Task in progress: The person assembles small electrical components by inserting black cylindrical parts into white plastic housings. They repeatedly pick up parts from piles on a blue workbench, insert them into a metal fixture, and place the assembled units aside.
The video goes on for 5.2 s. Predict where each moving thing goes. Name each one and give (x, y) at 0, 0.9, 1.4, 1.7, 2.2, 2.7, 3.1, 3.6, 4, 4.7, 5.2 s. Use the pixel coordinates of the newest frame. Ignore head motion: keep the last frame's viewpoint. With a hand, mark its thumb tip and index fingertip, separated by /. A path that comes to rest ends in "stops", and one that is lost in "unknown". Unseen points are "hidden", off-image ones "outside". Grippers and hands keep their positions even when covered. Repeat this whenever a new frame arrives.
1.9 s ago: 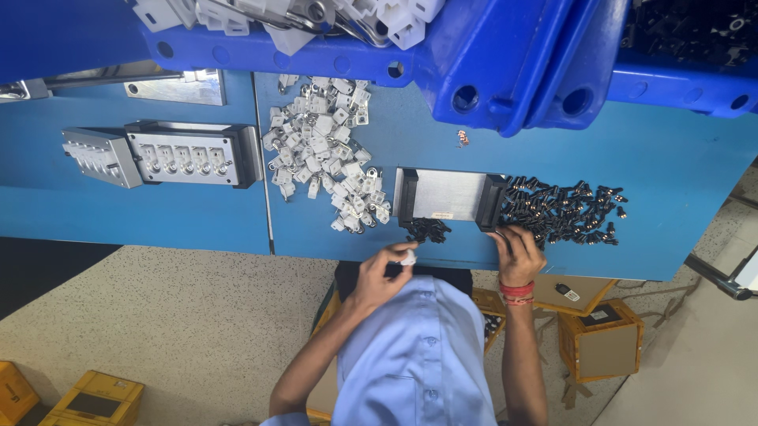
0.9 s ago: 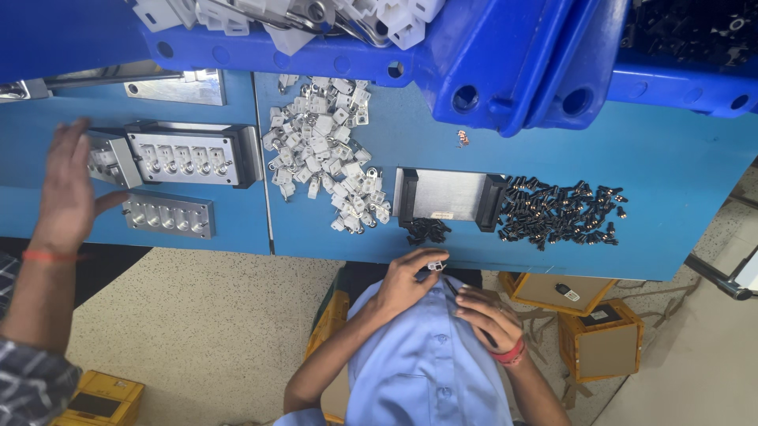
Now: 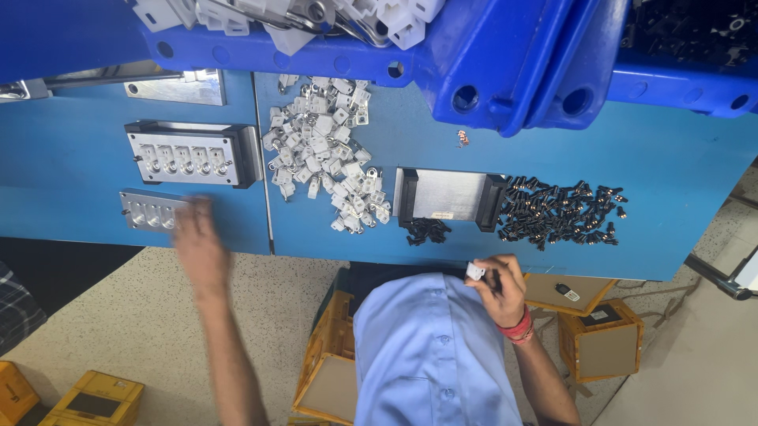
five-slot metal fixture plate: (163, 213) (459, 208) (451, 207) stops
black tweezers: (494, 282) (536, 278) (503, 221) (517, 246) (509, 237) (494, 240) (505, 238) (471, 282) (470, 278) (487, 317) (482, 296)
white plastic housing: (475, 271) (520, 262) (487, 208) stops
white plastic housing: hidden hidden hidden hidden hidden hidden (396, 249) (434, 263) (436, 267) stops
left hand: (208, 228)/(201, 197) (460, 237)/(494, 169) (411, 242)/(395, 205) (408, 242)/(400, 220) (491, 219)/(495, 195) (396, 238)/(385, 214) (404, 252)/(391, 247) (440, 269)/(445, 247) (440, 275)/(448, 256) (449, 281)/(448, 255) (449, 293)/(452, 254)
right hand: (464, 281)/(476, 261) (513, 268)/(525, 253) (478, 221)/(500, 199) (502, 235)/(509, 227) (493, 233)/(506, 219) (467, 239)/(481, 235) (479, 231)/(493, 228) (449, 282)/(452, 273) (447, 275)/(462, 270) (469, 310)/(470, 307) (470, 298)/(467, 291)

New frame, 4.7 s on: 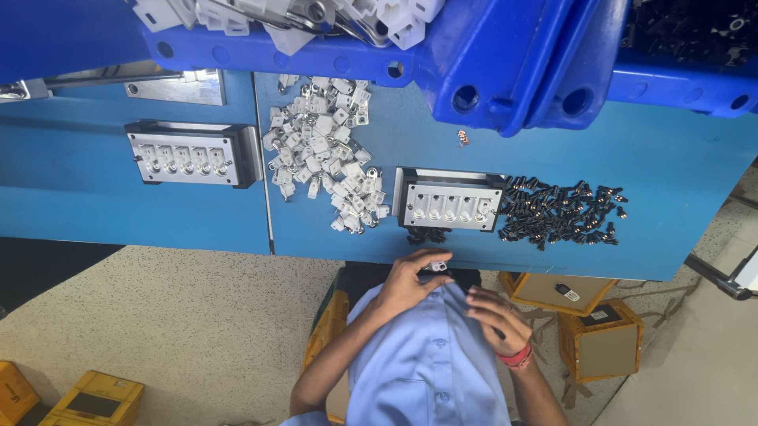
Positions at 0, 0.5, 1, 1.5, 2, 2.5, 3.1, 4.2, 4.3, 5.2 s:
black tweezers: (488, 317) (483, 296) (510, 273) (533, 253) (519, 244) (454, 275) (459, 267) hidden hidden (525, 255)
white plastic housing: (437, 266) (440, 270) (467, 220) (469, 206) stops
white plastic housing: hidden hidden hidden hidden hidden (387, 224) (434, 270) (454, 251) (458, 235) (452, 205)
left hand: (449, 281)/(448, 256) (450, 293)/(452, 255) (403, 243)/(410, 228) (416, 250)/(412, 239) (419, 255)/(409, 239) (387, 227)/(385, 216) (438, 276)/(442, 256) (390, 247)/(378, 230) (368, 234)/(340, 220) (363, 247)/(347, 243)
right hand: (470, 310)/(471, 307) (470, 299)/(468, 291) (457, 230)/(471, 209) (522, 239)/(525, 232) (493, 241)/(500, 234) (433, 277)/(439, 266) (463, 267)/(457, 258) (449, 264)/(459, 242) (453, 247)/(463, 227) (508, 247)/(519, 240)

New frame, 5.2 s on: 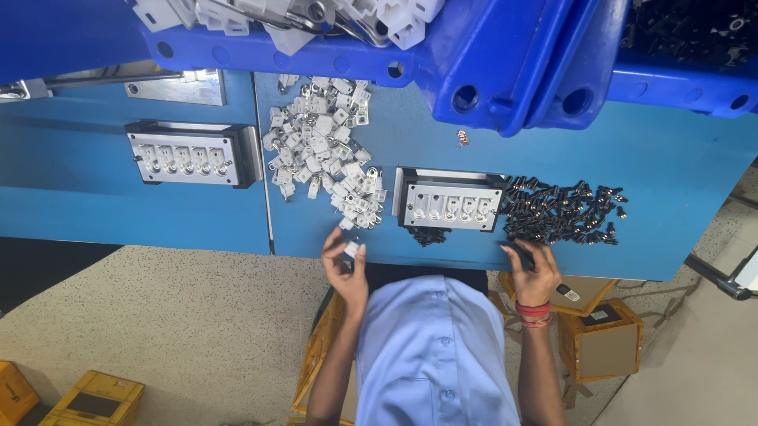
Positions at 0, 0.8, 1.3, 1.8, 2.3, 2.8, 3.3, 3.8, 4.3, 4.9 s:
black tweezers: (525, 256) (471, 295) (471, 277) (453, 296) (479, 281) (502, 268) (522, 256) (514, 262) (491, 273) (458, 282)
white plastic housing: (352, 248) (436, 274) (434, 273) (423, 270) (440, 248) (437, 206) stops
white plastic housing: (346, 224) (346, 224) (346, 224) (346, 224) (346, 224) (343, 225) (365, 254) (408, 268) (427, 271) (429, 272)
left hand: (363, 248)/(347, 243) (436, 283)/(447, 262) (437, 278)/(447, 257) (428, 283)/(437, 260) (398, 256)/(385, 233) (352, 232)/(335, 220) (371, 256)/(366, 247) (417, 274)/(418, 254) (428, 276)/(436, 259) (428, 277)/(436, 261)
right hand: (507, 248)/(519, 241) (454, 292)/(456, 282) (466, 276)/(463, 267) (443, 302)/(441, 294) (437, 259)/(443, 240) (459, 225)/(467, 207) (508, 247)/(517, 238) (495, 251)/(510, 243) (478, 258)/(482, 251) (436, 283)/(444, 272)

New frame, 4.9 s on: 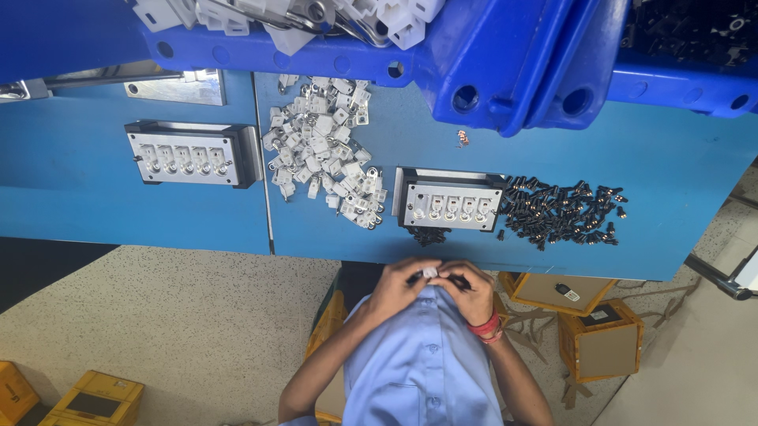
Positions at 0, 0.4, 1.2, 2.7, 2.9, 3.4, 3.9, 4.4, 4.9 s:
black tweezers: (458, 282) (470, 285) (465, 280) (485, 281) (493, 312) (457, 308) (460, 300) (467, 292) (507, 267)
white plastic housing: (430, 272) (431, 271) (443, 277) (436, 271) (436, 270) (428, 271) (431, 266) (423, 201) (422, 205)
left hand: (428, 277)/(436, 261) (439, 279)/(443, 264) (436, 289)/(447, 268) (450, 282)/(448, 260) (448, 280)/(447, 258) (433, 277)/(440, 259) (433, 274)/(442, 255) (425, 214)/(423, 190) (449, 246)/(448, 228)
right hand: (436, 283)/(445, 272) (451, 279)/(456, 272) (435, 283)/(449, 277) (472, 271)/(471, 262) (473, 299)/(471, 296) (448, 305)/(447, 301) (448, 297)/(448, 289) (459, 293)/(461, 292) (499, 258)/(496, 247)

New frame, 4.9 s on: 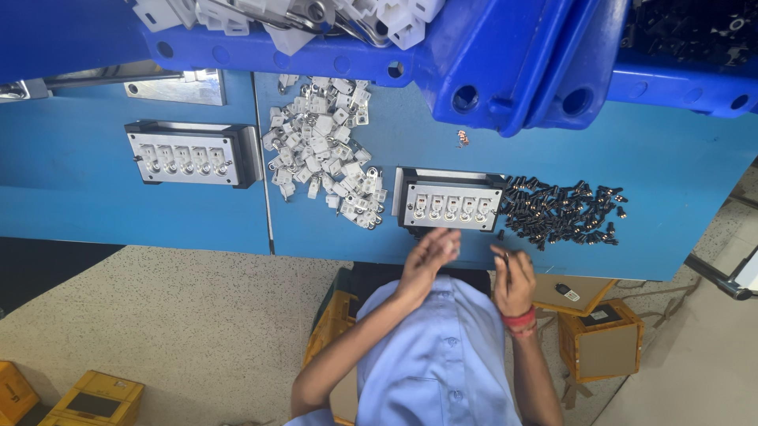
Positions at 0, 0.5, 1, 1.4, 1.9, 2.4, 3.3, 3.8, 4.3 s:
five-slot metal fixture plate: (451, 207) (358, 229) (92, 178) (102, 159) stops
black tweezers: (507, 267) (505, 251) (507, 248) (500, 250) (496, 250) (507, 258) (490, 144) (477, 151) (467, 147)
left hand: (448, 246)/(448, 228) (361, 239)/(356, 239) (91, 184)/(98, 165) (93, 171)/(117, 162) (380, 270)/(380, 261) (436, 247)/(448, 233) (452, 246)/(442, 235) (419, 267)/(429, 275) (420, 275)/(430, 267)
right hand: (499, 258)/(496, 248) (493, 242)/(504, 234) (499, 236)/(510, 232) (495, 237)/(503, 235) (488, 237)/(496, 231) (502, 251)/(499, 241) (471, 142)/(476, 131) (465, 152)/(464, 139) (454, 157)/(461, 140)

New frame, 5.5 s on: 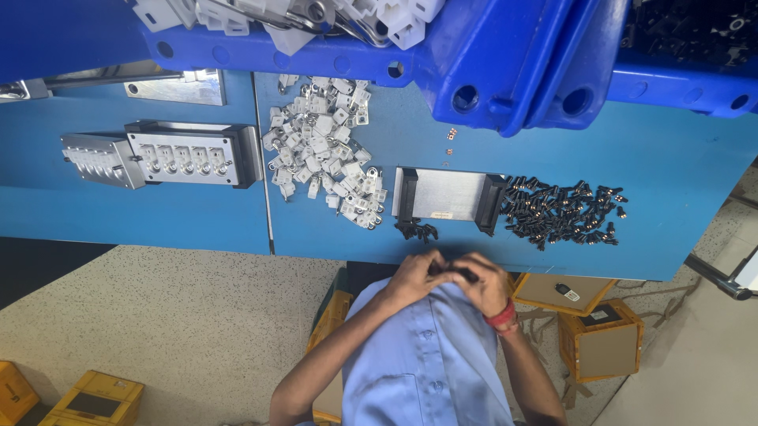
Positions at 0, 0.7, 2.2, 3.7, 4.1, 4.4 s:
black tweezers: (463, 272) (445, 166) (460, 283) (463, 295) (481, 257) hidden
small black cylindrical part: (436, 269) (453, 238) stops
small black cylindrical part: hidden hidden (425, 276) (472, 235) stops
small black cylindrical part: hidden hidden hidden (441, 278) (464, 233) (463, 234)
left hand: (454, 277)/(441, 268) (423, 266)/(424, 270) (446, 285)/(435, 289) (446, 284)/(444, 281) (429, 264)/(438, 254) (425, 266)/(433, 264)
right hand: (449, 274)/(454, 262) (438, 178)/(444, 159) (446, 289)/(438, 277) (450, 288)/(452, 276) (459, 251)/(471, 238) (463, 176)/(462, 163)

